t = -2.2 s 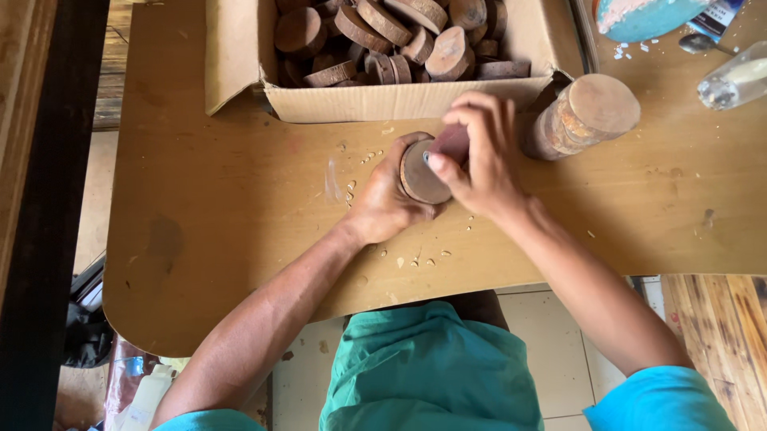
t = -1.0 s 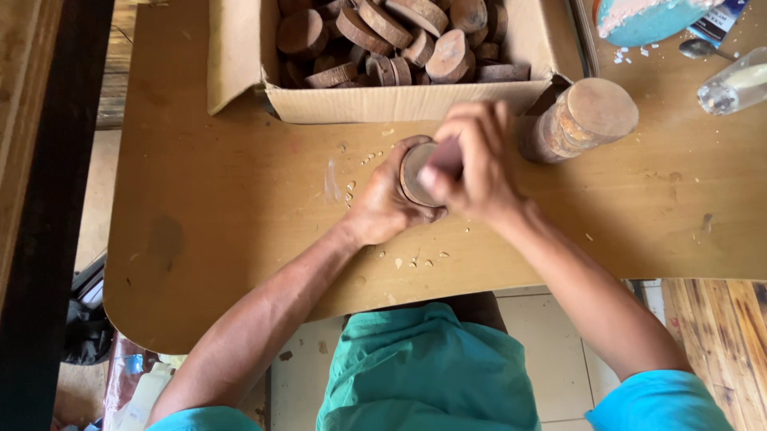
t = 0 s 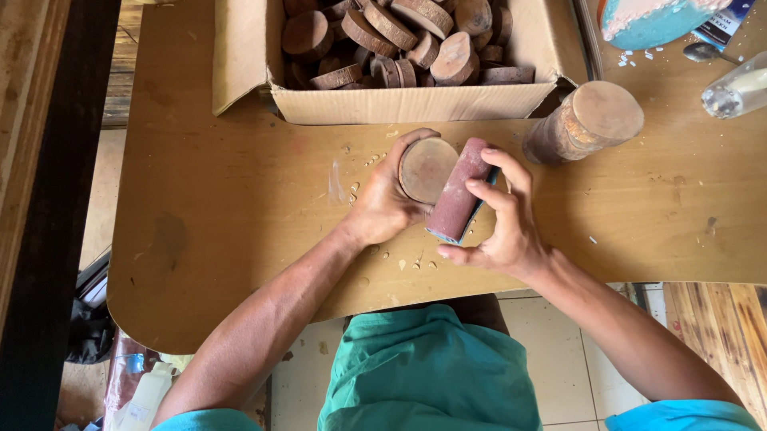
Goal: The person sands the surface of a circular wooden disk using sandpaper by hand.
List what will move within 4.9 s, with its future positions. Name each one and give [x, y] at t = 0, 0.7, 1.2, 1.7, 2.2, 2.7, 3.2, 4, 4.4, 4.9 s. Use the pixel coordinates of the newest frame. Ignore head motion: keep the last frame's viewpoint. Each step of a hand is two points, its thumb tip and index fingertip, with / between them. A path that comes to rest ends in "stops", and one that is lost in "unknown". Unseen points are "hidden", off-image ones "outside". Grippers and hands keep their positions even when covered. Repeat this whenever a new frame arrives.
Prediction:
maroon sandpaper roll: [460, 192] [458, 150] [450, 146] [463, 129] [465, 134] [468, 137] [448, 160] [454, 154] [458, 147] [448, 160]
left hand: [431, 214]/[433, 135] [435, 205]/[423, 130] [435, 210]/[424, 136] [446, 213]/[429, 137] [445, 212]/[428, 132] [447, 216]/[436, 138] [435, 213]/[430, 134] [439, 214]/[433, 137] [433, 214]/[431, 140] [427, 209]/[427, 129]
right hand: [436, 247]/[472, 183] [435, 195]/[472, 144] [426, 194]/[469, 141] [437, 169]/[480, 129] [448, 165]/[477, 127] [488, 158]/[481, 120] [436, 223]/[468, 154] [429, 196]/[467, 147] [434, 192]/[474, 142] [428, 212]/[463, 156]

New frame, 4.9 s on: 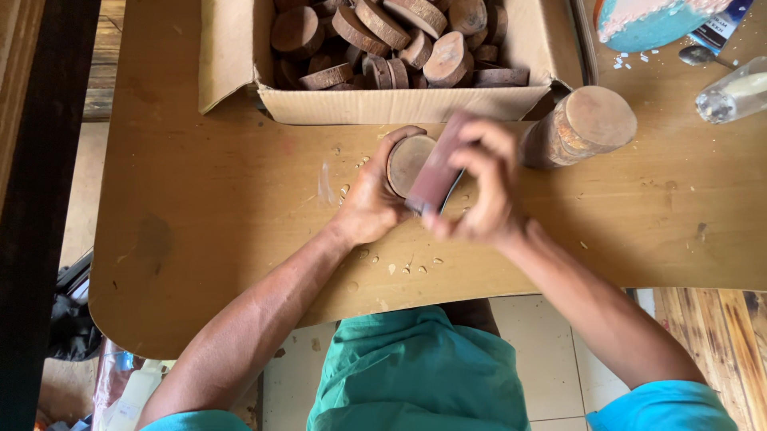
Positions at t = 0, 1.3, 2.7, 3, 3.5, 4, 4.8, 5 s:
maroon sandpaper roll: [441, 164] [445, 146] [430, 181] [455, 130] [447, 141] [433, 174] [452, 150] [430, 186]
left hand: [419, 211]/[420, 131] [427, 211]/[419, 133] [433, 216]/[427, 136] [437, 218]/[423, 139] [435, 219]/[425, 141] [427, 216]/[425, 136] [432, 214]/[423, 139] [436, 216]/[426, 139]
right hand: [420, 217]/[456, 160] [419, 190]/[460, 139] [406, 229]/[445, 177] [426, 168]/[472, 127] [424, 180]/[462, 136] [411, 223]/[447, 168] [427, 189]/[469, 142] [407, 237]/[439, 181]

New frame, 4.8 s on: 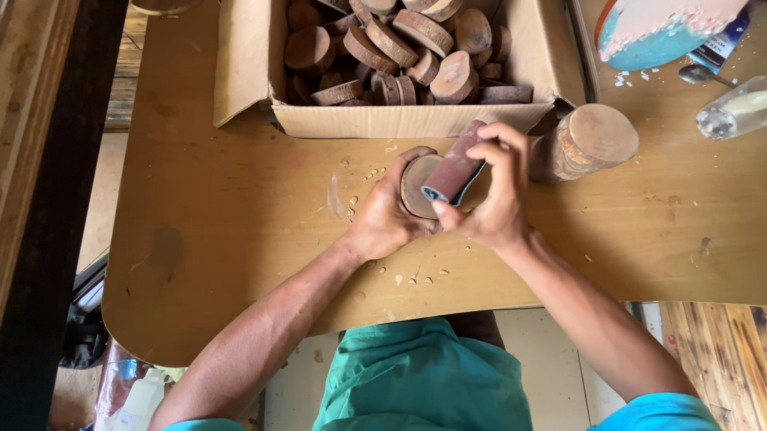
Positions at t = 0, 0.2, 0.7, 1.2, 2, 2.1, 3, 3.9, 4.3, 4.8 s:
round wooden disk: [429, 187] [428, 188] [430, 189] [428, 187] [427, 183] [425, 178] [426, 162] [431, 169] stops
maroon sandpaper roll: [458, 164] [436, 199] [437, 186] [450, 173] [430, 184] [434, 175] [430, 163] [447, 149] [446, 159] [454, 134]
left hand: [438, 226]/[429, 153] [442, 228]/[432, 153] [431, 233]/[431, 155] [437, 228]/[430, 154] [439, 226]/[432, 149] [433, 222]/[428, 146] [438, 205]/[433, 127] [450, 212]/[438, 133] [442, 219]/[437, 138] [449, 216]/[438, 137]
right hand: [434, 202]/[474, 157] [413, 249]/[446, 194] [417, 228]/[450, 178] [425, 212]/[460, 161] [407, 231]/[439, 179] [413, 222]/[442, 166] [407, 203]/[441, 157] [423, 183]/[460, 143] [424, 196]/[456, 155] [431, 164]/[465, 132]

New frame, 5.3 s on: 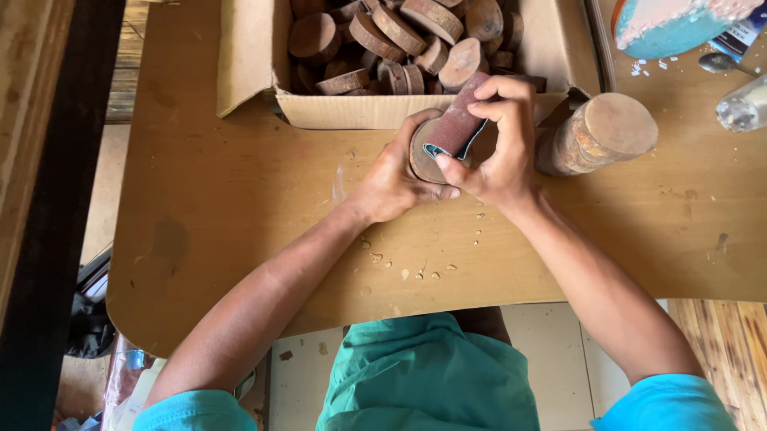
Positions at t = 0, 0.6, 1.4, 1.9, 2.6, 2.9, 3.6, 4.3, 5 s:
maroon sandpaper roll: [459, 117] [455, 129] [469, 119] [468, 111] [464, 136] [450, 168] [470, 146] [490, 122] [428, 171]
left hand: [456, 196]/[439, 114] [448, 197]/[446, 109] [455, 199]/[447, 115] [456, 198]/[443, 117] [450, 193]/[442, 107] [448, 193]/[441, 109] stops
right hand: [441, 157]/[477, 109] [431, 178]/[465, 128] [442, 154]/[483, 114] [442, 146]/[483, 105] [437, 173]/[473, 137] [426, 209]/[462, 165] [443, 183]/[481, 145] [462, 156]/[504, 116] [411, 222]/[440, 169]

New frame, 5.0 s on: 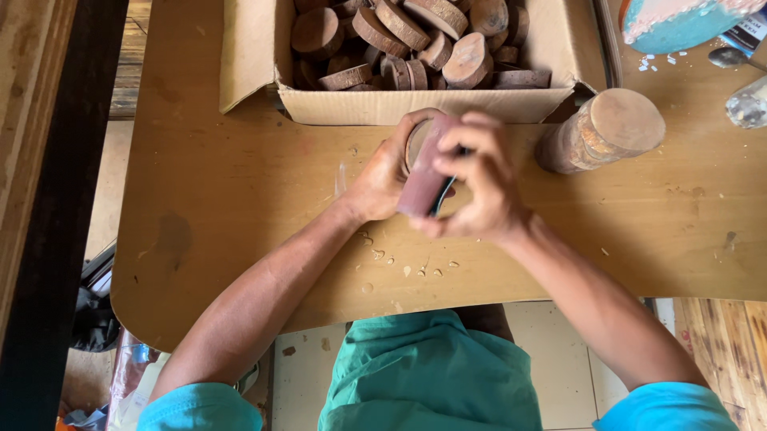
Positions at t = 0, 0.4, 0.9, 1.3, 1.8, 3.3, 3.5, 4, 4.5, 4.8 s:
round wooden disk: [435, 150] [436, 153] [436, 152] [437, 154] [437, 155] [442, 165] [440, 164] [439, 163] [440, 169] [439, 161]
maroon sandpaper roll: [430, 166] [426, 169] [434, 161] [442, 146] [437, 163] [466, 121] [440, 157] [439, 157] [450, 139] [441, 157]
left hand: [445, 186]/[440, 117] [448, 197]/[443, 123] [452, 199]/[448, 118] [448, 205]/[442, 120] [444, 197]/[439, 123] [446, 207]/[452, 131] [440, 207]/[451, 130] [441, 205]/[449, 130] [441, 209]/[446, 142] [444, 204]/[443, 132]
right hand: [413, 218]/[443, 165] [401, 221]/[432, 171] [407, 215]/[440, 162] [418, 189]/[453, 144] [416, 209]/[449, 165] [441, 156]/[479, 123] [415, 201]/[448, 161] [413, 200]/[447, 160] [424, 173]/[460, 139] [420, 202]/[455, 161]

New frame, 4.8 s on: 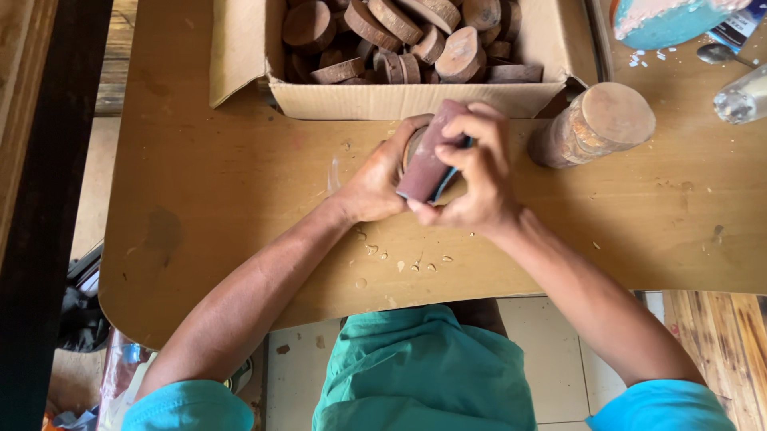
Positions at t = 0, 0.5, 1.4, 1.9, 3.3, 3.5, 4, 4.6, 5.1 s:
round wooden disk: [431, 157] [441, 163] [412, 129] [411, 135] [422, 162] [417, 164] [417, 163] [414, 122] [490, 58]
maroon sandpaper roll: [433, 152] [487, 101] [485, 107] [478, 113] [446, 130] [408, 190] [417, 177] [443, 145] [413, 192]
left hand: [436, 200]/[435, 127] [457, 212]/[452, 120] [424, 135]/[432, 126] [427, 147]/[416, 114] [408, 122]/[437, 123] [408, 131]/[437, 124] [405, 130]/[432, 126] [416, 119]/[409, 83] [503, 108]/[497, 4]
right hand: [413, 198]/[446, 156] [479, 136]/[504, 97] [472, 142]/[500, 103] [464, 151]/[495, 106] [418, 185]/[457, 130] [396, 249]/[411, 190] [406, 234]/[425, 177] [422, 177]/[454, 135] [395, 228]/[413, 179]

